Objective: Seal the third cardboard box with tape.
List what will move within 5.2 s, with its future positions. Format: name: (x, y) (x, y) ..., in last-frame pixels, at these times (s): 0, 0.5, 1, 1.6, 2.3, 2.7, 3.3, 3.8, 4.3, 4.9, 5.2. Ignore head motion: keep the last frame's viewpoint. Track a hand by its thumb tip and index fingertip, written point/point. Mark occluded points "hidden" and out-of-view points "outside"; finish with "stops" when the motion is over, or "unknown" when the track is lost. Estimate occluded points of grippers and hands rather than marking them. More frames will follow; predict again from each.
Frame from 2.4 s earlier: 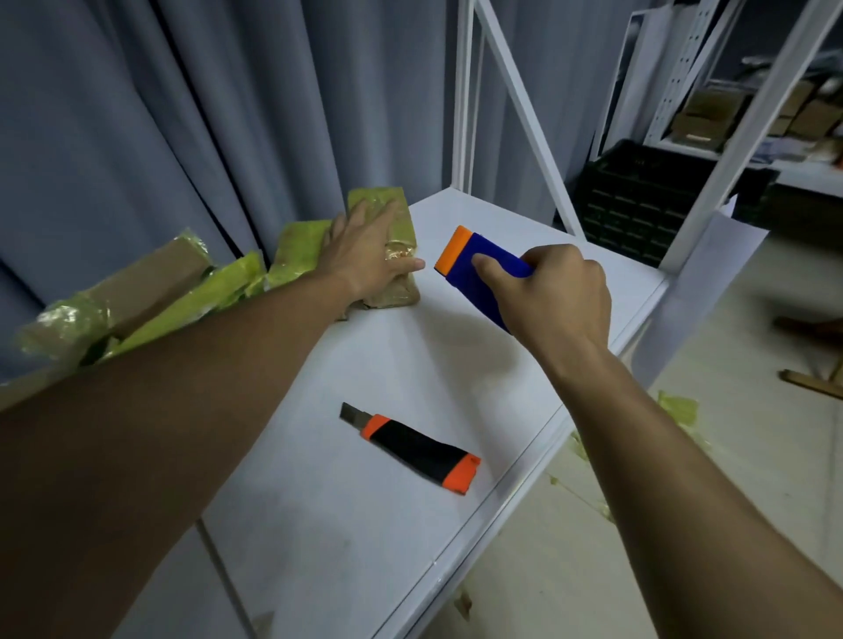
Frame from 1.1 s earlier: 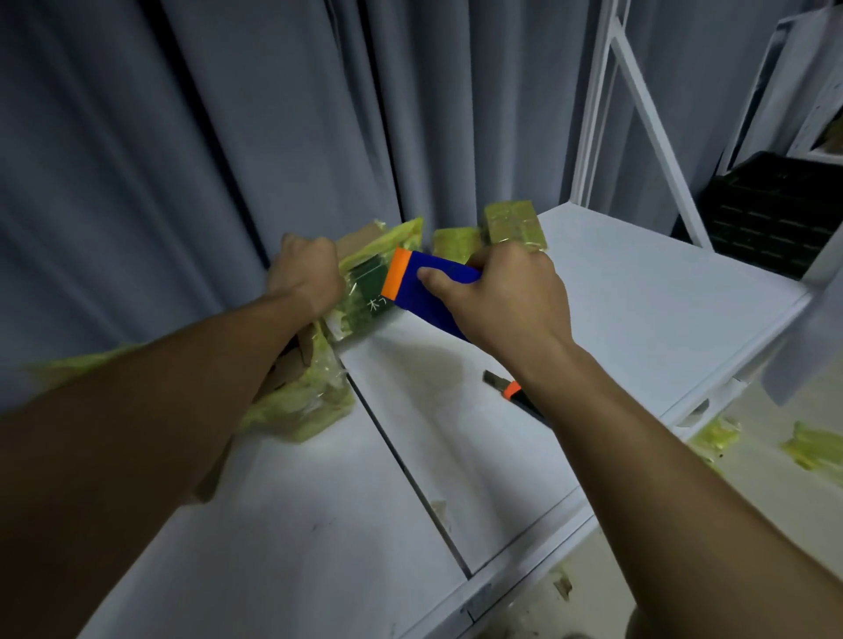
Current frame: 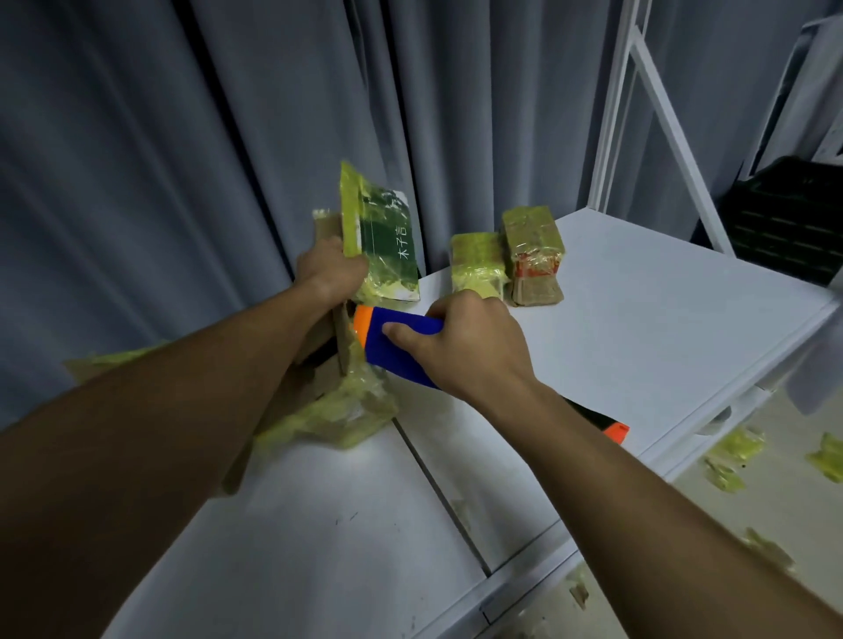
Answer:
blue and orange tape dispenser: (408, 345) (375, 372) (371, 399) (364, 449) (388, 409) (423, 409) (325, 499) (151, 601) (198, 545) (148, 586) (131, 586)
green printed box with yellow tape: (375, 240) (378, 253) (390, 242) (375, 152) (297, 116) (211, 244) outside outside outside outside outside
small open cardboard box with yellow tape: (329, 393) (315, 402) (293, 396) (278, 415) (230, 414) (176, 456) stops
left hand: (362, 255)/(356, 256) (367, 274)/(360, 278) (379, 282)/(367, 281) (356, 198)/(351, 198) (216, 128)/(219, 112) (97, 245)/(56, 237) outside outside outside outside outside
right hand: (388, 319)/(426, 336) (324, 335)/(407, 345) (310, 338)/(385, 336) (323, 381)/(344, 380) (331, 323)/(383, 342) (364, 310)/(428, 342) (220, 394)/(337, 433) (107, 501)/(188, 536) (128, 482)/(246, 474) (115, 504)/(201, 530) (97, 506)/(188, 529)

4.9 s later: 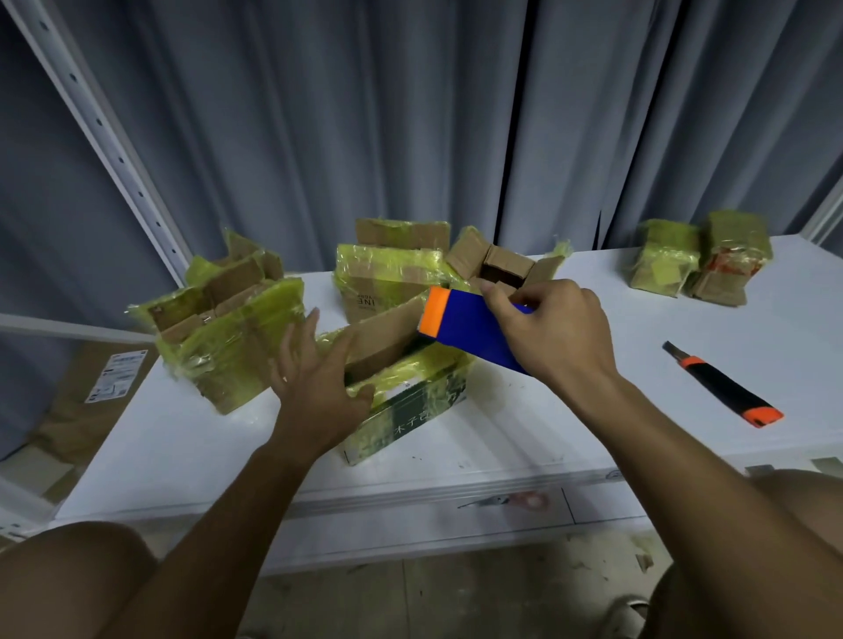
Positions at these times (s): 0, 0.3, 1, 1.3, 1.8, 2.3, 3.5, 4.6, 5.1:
blue and orange tape dispenser: (481, 328) (469, 326) (479, 344) (479, 355) (467, 354) (447, 356) stops
green printed box with yellow tape: (402, 389) (402, 390) (427, 404) (437, 415) (429, 417) stops
left hand: (370, 385)/(357, 331) (373, 379)/(327, 325) (400, 412)/(387, 376) (404, 415)/(398, 378) (368, 363)/(387, 373) (375, 374)/(397, 375) (376, 358)/(396, 362) (357, 363)/(373, 375) (363, 370)/(382, 371)
right hand: (493, 276)/(507, 315) (481, 274)/(495, 314) (470, 290)/(497, 328) (451, 292)/(487, 329) (431, 297)/(464, 326) (413, 300)/(445, 331) (418, 294)/(440, 327) (418, 294)/(439, 334) (421, 308)/(446, 337)

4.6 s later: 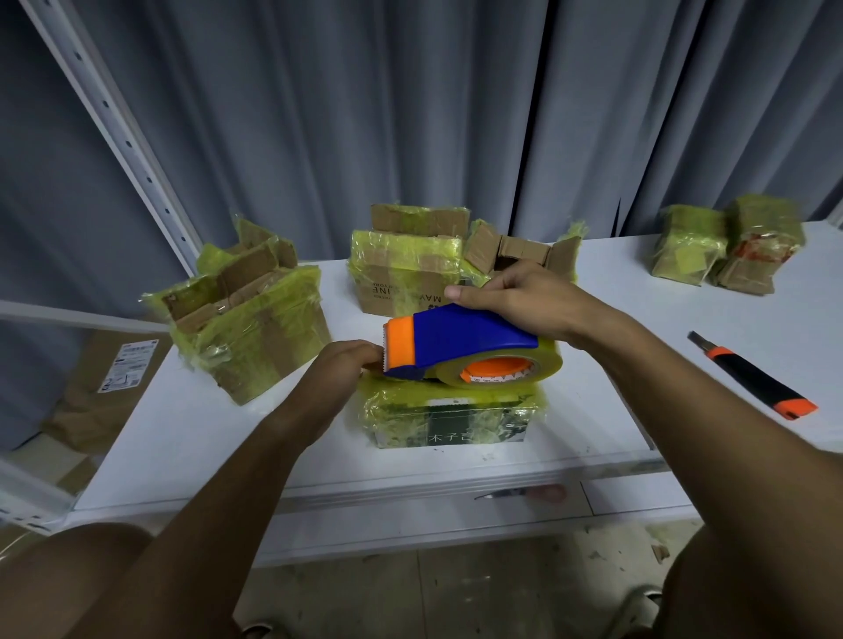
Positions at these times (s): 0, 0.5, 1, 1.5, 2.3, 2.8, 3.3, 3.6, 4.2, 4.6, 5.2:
blue and orange tape dispenser: (469, 347) (470, 346) (470, 348) (468, 349) (454, 351) (487, 350) (482, 351) (481, 353) (514, 349) (509, 354) (505, 356)
left hand: (378, 355)/(394, 368) (383, 362)/(403, 363) (388, 360)/(406, 358) (378, 363)/(393, 368) (352, 380)/(359, 399) (374, 372)/(367, 381) (378, 375)/(368, 382) (385, 358)/(372, 373) (389, 358)/(375, 369) (389, 360)/(368, 337) (440, 418)/(415, 368)
right hand: (446, 283)/(465, 325) (448, 298)/(473, 329) (454, 300)/(468, 327) (446, 301)/(471, 331) (422, 311)/(459, 333) (446, 304)/(487, 328) (435, 308)/(474, 327) (432, 311)/(476, 328) (476, 306)/(512, 312) (465, 308)/(495, 321) (458, 309)/(475, 308)

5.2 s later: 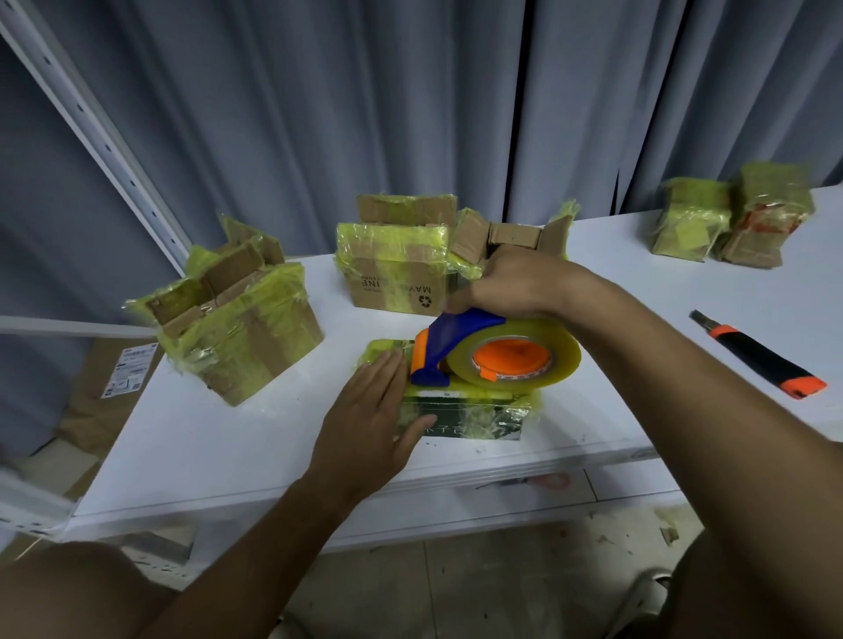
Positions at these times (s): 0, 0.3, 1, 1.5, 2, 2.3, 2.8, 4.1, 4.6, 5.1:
blue and orange tape dispenser: (491, 347) (493, 345) (550, 342) (549, 344) (549, 350) (549, 352) (582, 352) (575, 386) (524, 372) (569, 366)
green printed box with yellow tape: (450, 402) (446, 405) (421, 379) (412, 375) (409, 374) (406, 373) stops
left hand: (429, 413)/(403, 362) (427, 411)/(412, 363) (386, 407)/(373, 353) (437, 404)/(442, 351) (433, 397)/(444, 356) (439, 406)/(453, 351) (466, 397)/(451, 349) (475, 404)/(483, 349) (474, 400)/(486, 348) (495, 375)/(483, 348)
right hand: (440, 301)/(460, 299) (450, 309)/(478, 316) (505, 310)/(554, 322) (512, 300)/(549, 320) (525, 306)/(555, 333) (524, 309)/(553, 334) (563, 310)/(584, 335) (539, 359)/(578, 372) (507, 343)/(539, 335) (532, 331)/(576, 327)

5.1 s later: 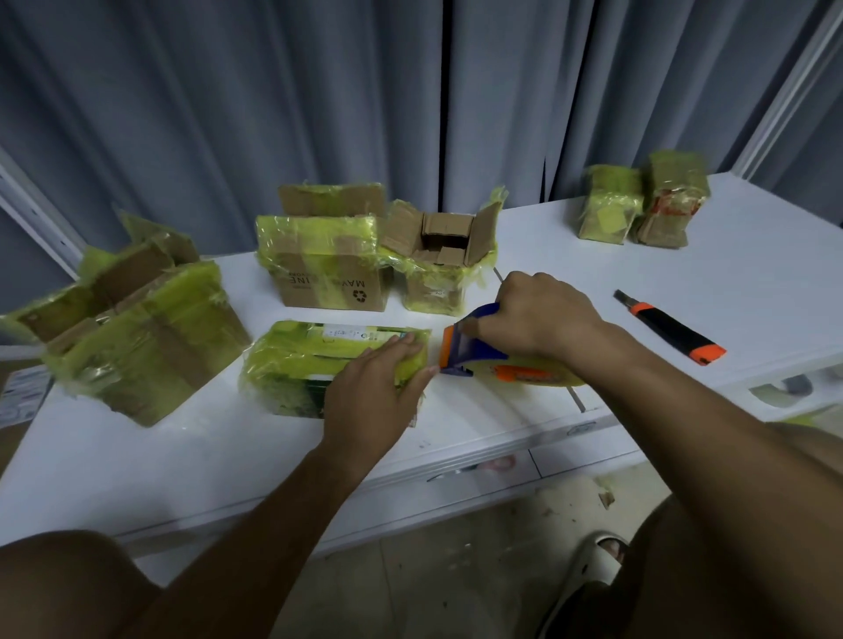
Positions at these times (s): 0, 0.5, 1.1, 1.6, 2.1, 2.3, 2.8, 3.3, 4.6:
blue and orange tape dispenser: (501, 353) (514, 344) (510, 299) (455, 302) (421, 336) (416, 346) (420, 357) (418, 365) (436, 379)
left hand: (431, 368)/(419, 341) (414, 375)/(406, 349) (339, 346)/(307, 328) (411, 411)/(354, 350) (352, 417)/(360, 343) (333, 380)/(346, 348) (321, 372)/(344, 385) (328, 385)/(352, 387) (316, 405)/(311, 433)
right hand: (464, 321)/(505, 314) (473, 310)/(516, 314) (486, 270)/(527, 266) (432, 279)/(472, 293) (399, 312)/(437, 334) (394, 320)/(421, 337) (410, 331)/(424, 347) (408, 339)/(418, 351) (416, 357)/(426, 370)

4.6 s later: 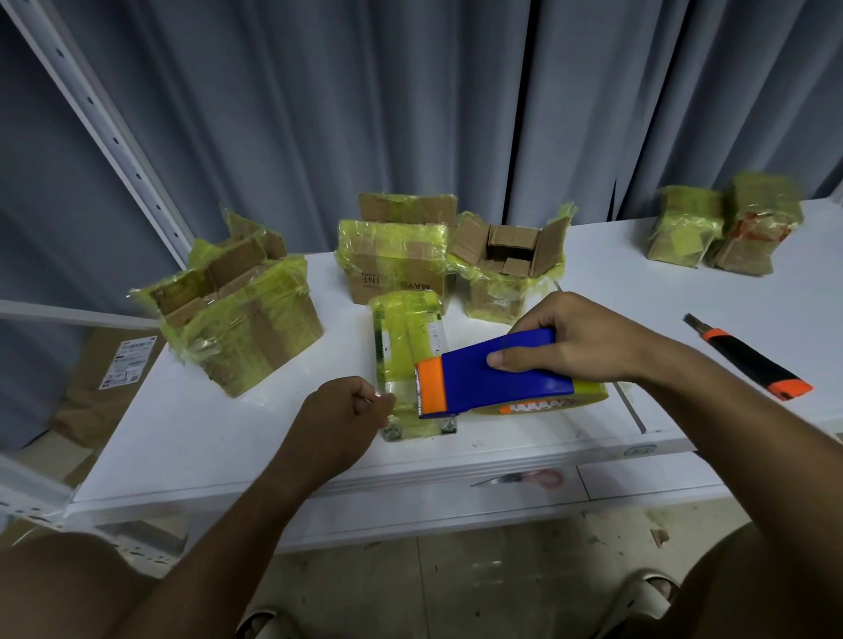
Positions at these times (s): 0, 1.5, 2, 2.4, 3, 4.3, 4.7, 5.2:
blue and orange tape dispenser: (503, 377) (497, 386) (497, 387) (523, 382) (527, 382) (503, 380) (529, 388) (486, 368)
green printed box with yellow tape: (411, 362) (411, 362) (413, 358) (417, 354) (422, 346) (423, 345) (423, 345) (432, 344)
left hand: (385, 392)/(379, 417) (385, 398)/(367, 373) (393, 413)/(398, 388) (389, 400)/(395, 381) (436, 400)/(434, 365) (435, 391)/(435, 372) (432, 390)/(434, 373) (439, 391)/(444, 373)
right hand: (488, 353)/(492, 369) (472, 354)/(500, 376) (475, 355)/(499, 378) (512, 356)/(524, 376) (506, 353)/(529, 374) (494, 352)/(534, 352) (495, 347)/(534, 345) (477, 347)/(514, 356)

